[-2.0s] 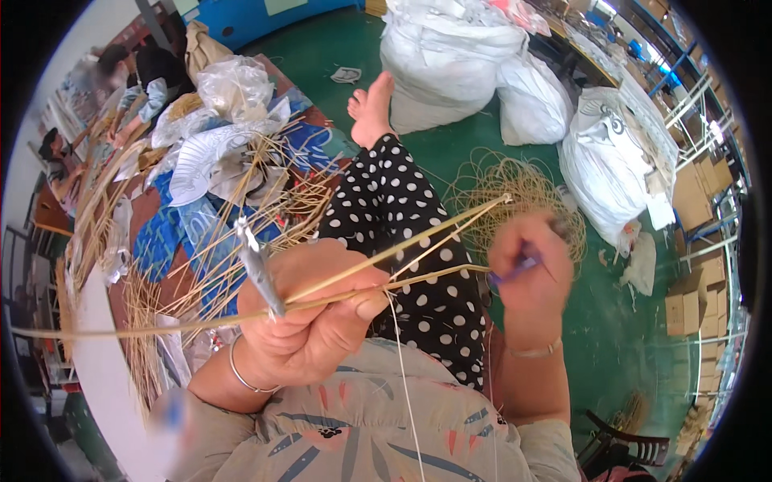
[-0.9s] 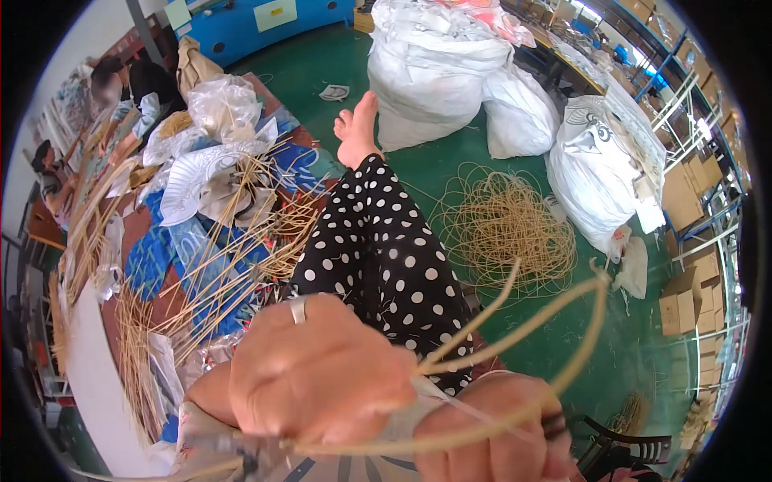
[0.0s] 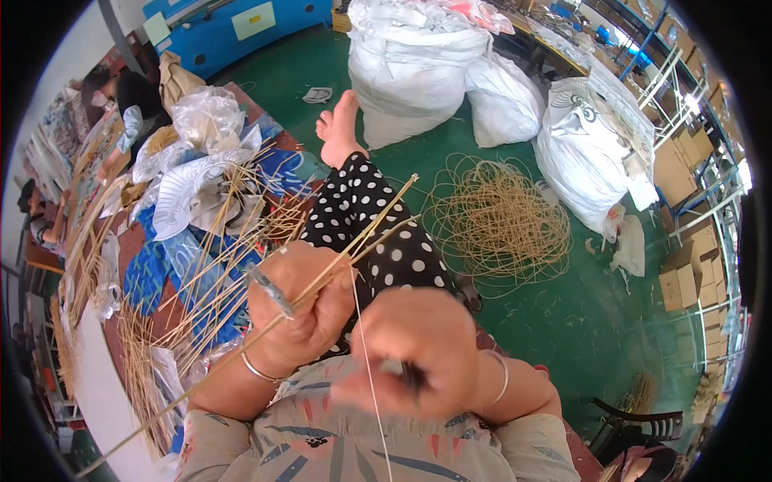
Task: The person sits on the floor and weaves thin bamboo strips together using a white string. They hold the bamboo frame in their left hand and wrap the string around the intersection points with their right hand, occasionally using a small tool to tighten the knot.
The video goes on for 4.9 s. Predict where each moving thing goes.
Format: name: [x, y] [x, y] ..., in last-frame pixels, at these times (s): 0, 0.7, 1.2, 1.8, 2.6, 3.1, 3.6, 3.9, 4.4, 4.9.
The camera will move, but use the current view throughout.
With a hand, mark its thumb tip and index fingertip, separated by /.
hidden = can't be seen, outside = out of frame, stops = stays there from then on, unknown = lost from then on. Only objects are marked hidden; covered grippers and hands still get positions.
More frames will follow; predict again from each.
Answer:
bamboo strip frame: [320, 283] [387, 407] [321, 290] [341, 304] [336, 286] [335, 279] [345, 318] [311, 307] [267, 297] [126, 360]
silver metal clip: [270, 292] [270, 286] [269, 283] [289, 309] [285, 282] [320, 255] [364, 301] [327, 299] [295, 229] hidden
purple thread snips: [413, 376] [454, 434] [418, 329] [416, 291] [406, 280] [463, 301] [406, 279] [372, 281] hidden hidden
white string: [369, 374] [406, 430] [378, 373] [383, 387] [398, 385] hidden hidden hidden hidden hidden
left hand: [352, 274]/[350, 268] [380, 387]/[371, 375] [354, 279]/[358, 261] [369, 294]/[380, 270] [359, 285]/[370, 257] [371, 280]/[378, 267] [391, 330]/[394, 320] [365, 328]/[370, 320] [313, 323]/[321, 313] [141, 330]/[151, 334]
right hand: [363, 371]/[378, 358] [394, 377]/[399, 364] [378, 321]/[393, 290] [383, 303]/[406, 272] [378, 286]/[398, 259] [414, 309]/[436, 262] [371, 306]/[376, 281] [328, 295]/[341, 277] [299, 227]/[307, 220] [300, 296]/[292, 282]

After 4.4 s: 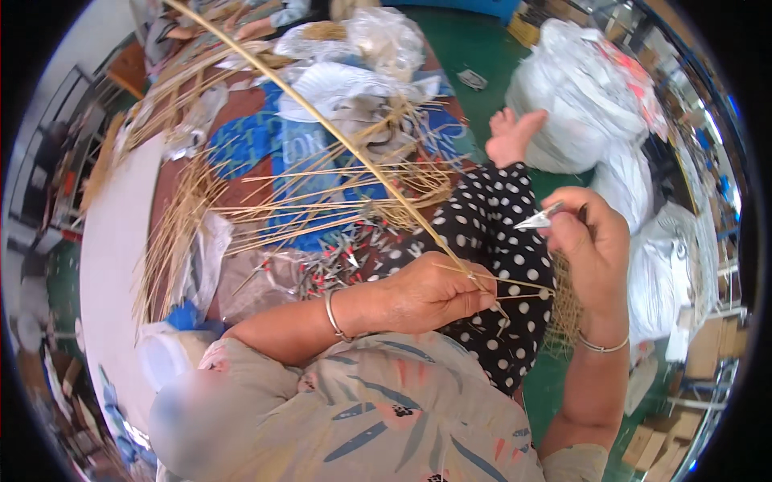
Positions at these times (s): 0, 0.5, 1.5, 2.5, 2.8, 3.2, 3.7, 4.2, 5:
bamboo strip frame: [446, 251] [187, 215] hidden hidden hidden hidden hidden hidden hidden
bamboo strip frame: hidden hidden hidden [374, 152] [397, 147] [419, 152] [560, 248] [596, 263] [588, 277]
silver metal clip: hidden hidden hidden hidden hidden hidden [536, 214] [586, 228] [585, 244]
silver metal clip: hidden hidden hidden hidden hidden hidden [592, 276] [625, 288] [617, 295]
purple thread snips: hidden hidden hidden hidden hidden hidden [597, 306] [613, 317] [626, 350]
left hand: [483, 301]/[491, 295] [227, 194]/[236, 204] [376, 213]/[372, 213] [385, 160]/[381, 161] [384, 155]/[380, 156] [397, 159]/[395, 159] [459, 227]/[467, 224] [515, 299]/[537, 279] [571, 282]/[571, 282]
right hand: [547, 222]/[550, 219] [434, 259]/[431, 242] [435, 316]/[434, 317] [434, 310]/[433, 313] [440, 307]/[438, 309] [469, 299]/[466, 299] [585, 301]/[584, 263] [630, 303]/[620, 279] [609, 356]/[605, 333]

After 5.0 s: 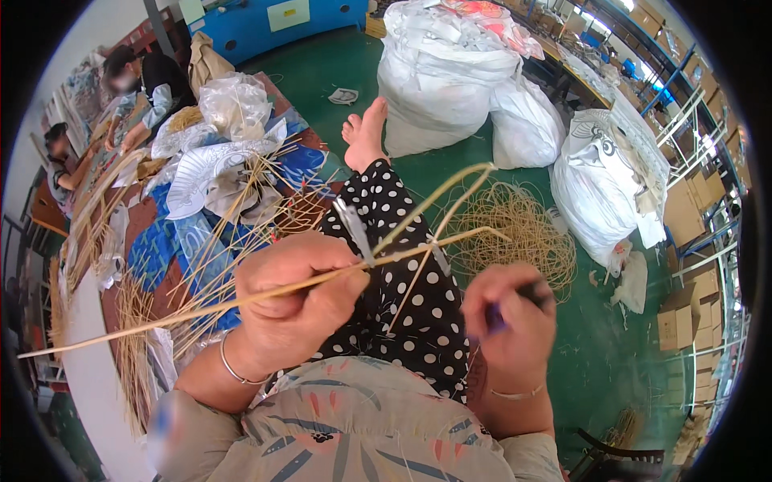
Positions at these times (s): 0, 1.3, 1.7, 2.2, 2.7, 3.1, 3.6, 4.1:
bamboo strip frame: [380, 261] [387, 316] [387, 347] [374, 375] [373, 398] [380, 392] [360, 345] [87, 217]
silver metal clip: [355, 231] [389, 279] [408, 314] [406, 358] [404, 391] [413, 390] [385, 320] [57, 276]
silver metal clip: [439, 258] [456, 290] hidden hidden hidden hidden hidden hidden
purple thread snips: [509, 306] [457, 349] [454, 405] [434, 369] [394, 337] [381, 345] [506, 270] hidden
white string: hidden [406, 406] [400, 421] [396, 438] [387, 449] [390, 450] [372, 420] hidden
left hand: [357, 277]/[354, 278] [382, 322]/[385, 317] [376, 342]/[386, 336] [373, 379]/[367, 375] [373, 398]/[376, 395] [367, 389]/[374, 382] [358, 353]/[357, 343] [97, 283]/[111, 277]
right hand: [484, 323]/[464, 301] [423, 343]/[418, 316] [407, 370]/[410, 361] [413, 369]/[416, 358] [397, 378]/[396, 380] [376, 376]/[371, 378] [503, 253]/[493, 254] outside

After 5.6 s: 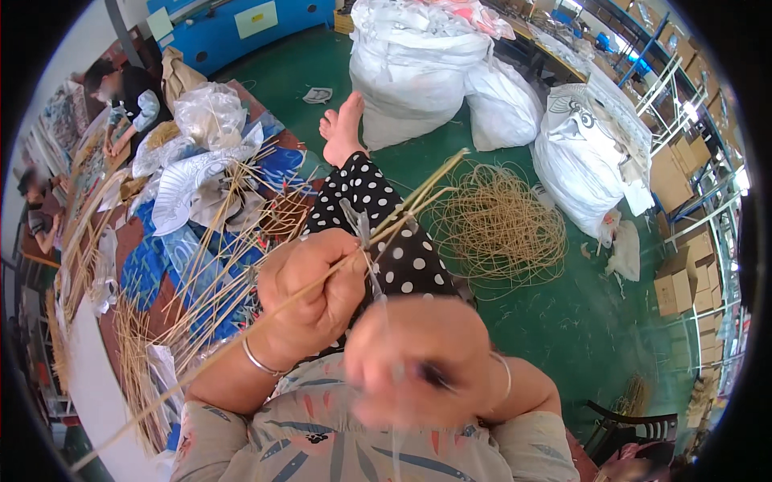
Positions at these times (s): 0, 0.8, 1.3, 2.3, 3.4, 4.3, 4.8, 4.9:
bamboo strip frame: [359, 251] [379, 280] [363, 266] [381, 269] [371, 265] [350, 248] [321, 274] [310, 274]
silver metal clip: [357, 225] [365, 259] [342, 237] [359, 243] [344, 239] [289, 210] [249, 252] [242, 256]
silver metal clip: [410, 222] [421, 222] [428, 222] [440, 227] [436, 229] [394, 261] [366, 276] [358, 276]
purple thread snips: [434, 375] [426, 318] [429, 313] [428, 292] [448, 292] [439, 283] hidden hidden
white string: [391, 368] [395, 381] [364, 377] [389, 393] hidden hidden hidden hidden
left hand: [360, 265]/[354, 258] [369, 303]/[372, 288] [365, 288]/[357, 266] [380, 297]/[371, 263] [352, 296]/[354, 265] [371, 300]/[375, 254] [345, 282]/[349, 265] [335, 282]/[336, 263]
right hand: [361, 372]/[372, 361] [384, 290]/[390, 291] [396, 326]/[410, 286] [395, 291]/[415, 268] [422, 291]/[444, 264] [393, 279]/[396, 260] [361, 298]/[368, 276] [353, 297]/[364, 277]

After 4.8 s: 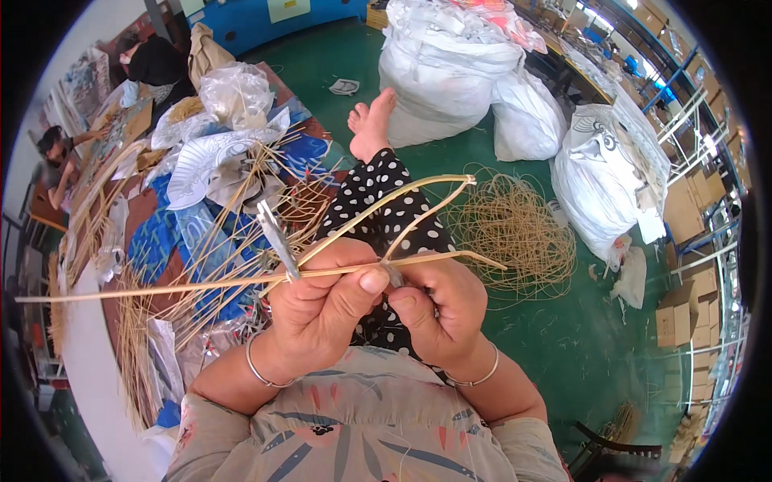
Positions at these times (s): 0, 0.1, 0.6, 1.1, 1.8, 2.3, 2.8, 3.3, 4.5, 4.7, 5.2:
bamboo strip frame: [350, 269] [338, 267] [288, 288] [316, 312] [365, 349] [390, 382] [375, 346] [383, 328] [295, 230] [384, 283] [420, 400]
silver metal clip: [277, 240] [269, 243] [220, 257] [231, 280] [253, 323] [361, 403] [323, 288] [327, 278] [330, 282] [330, 283] [316, 274]
purple thread snips: hidden hidden hidden hidden [440, 309] [486, 379] [461, 308] [450, 295] [468, 376] [486, 368] [479, 408]
white string: hidden hidden hidden hidden [416, 408] [426, 407] [418, 413] [424, 405] [469, 305] [476, 286] [437, 425]
left hand: [376, 280]/[380, 262] [365, 278]/[366, 259] [325, 306]/[330, 299] outside/[386, 464] [413, 369]/[421, 346] [410, 360]/[418, 334] [414, 370]/[422, 356] [426, 354]/[416, 342] [285, 231]/[295, 225] [415, 287]/[413, 283] [419, 377]/[433, 361]
right hand: [387, 296]/[395, 275] [378, 294]/[391, 275] [321, 272]/[321, 255] outside [403, 343]/[396, 339] [428, 398]/[431, 354] [431, 339]/[414, 312] [421, 331]/[414, 331] [439, 406]/[441, 389] [533, 346]/[455, 377] [414, 369]/[424, 351]

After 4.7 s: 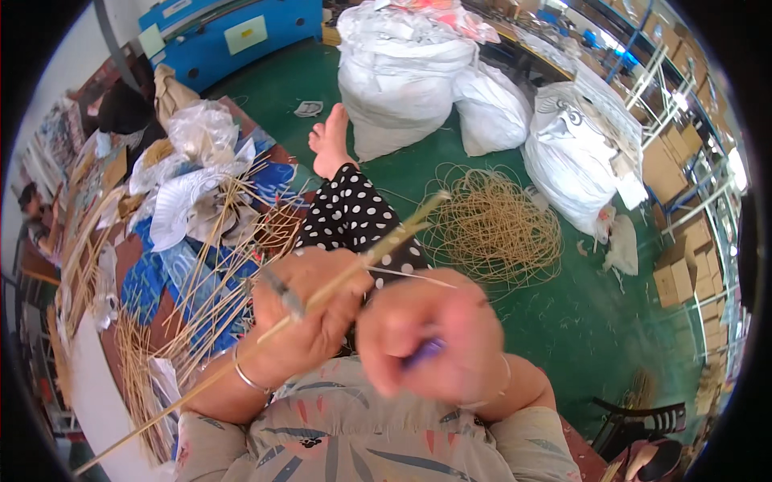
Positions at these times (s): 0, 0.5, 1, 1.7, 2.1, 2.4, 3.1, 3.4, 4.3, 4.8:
bamboo strip frame: [332, 287] [367, 390] [308, 282] [360, 390] [314, 287] [302, 303] [324, 285] [327, 288] [340, 302] [305, 294]
silver metal clip: [282, 293] [271, 287] [262, 281] [266, 283] [268, 284] [244, 301] [268, 283] [274, 287] [363, 289] [308, 281]
purple thread snips: [422, 352] [434, 395] [401, 355] [431, 398] [390, 289] [377, 353] [396, 282] [395, 285] [393, 267] hidden
white string: [410, 276] [390, 414] [358, 375] [386, 414] [362, 375] [348, 389] [370, 378] [372, 381] hidden hidden
left hand: [361, 287]/[359, 283] [367, 369]/[371, 350] [340, 280]/[340, 274] [361, 376]/[354, 366] [340, 277]/[344, 270] [330, 295]/[340, 278] [342, 289]/[355, 257] [349, 291]/[364, 263] [380, 330]/[382, 332] [338, 322]/[343, 325]
right hand: [464, 324]/[397, 365] [368, 363]/[368, 344] [354, 353]/[366, 345] [369, 365]/[366, 348] [352, 290]/[361, 288] [364, 373]/[357, 368] [370, 293]/[384, 264] [365, 296]/[381, 266] [373, 282]/[367, 269] [308, 262]/[326, 258]

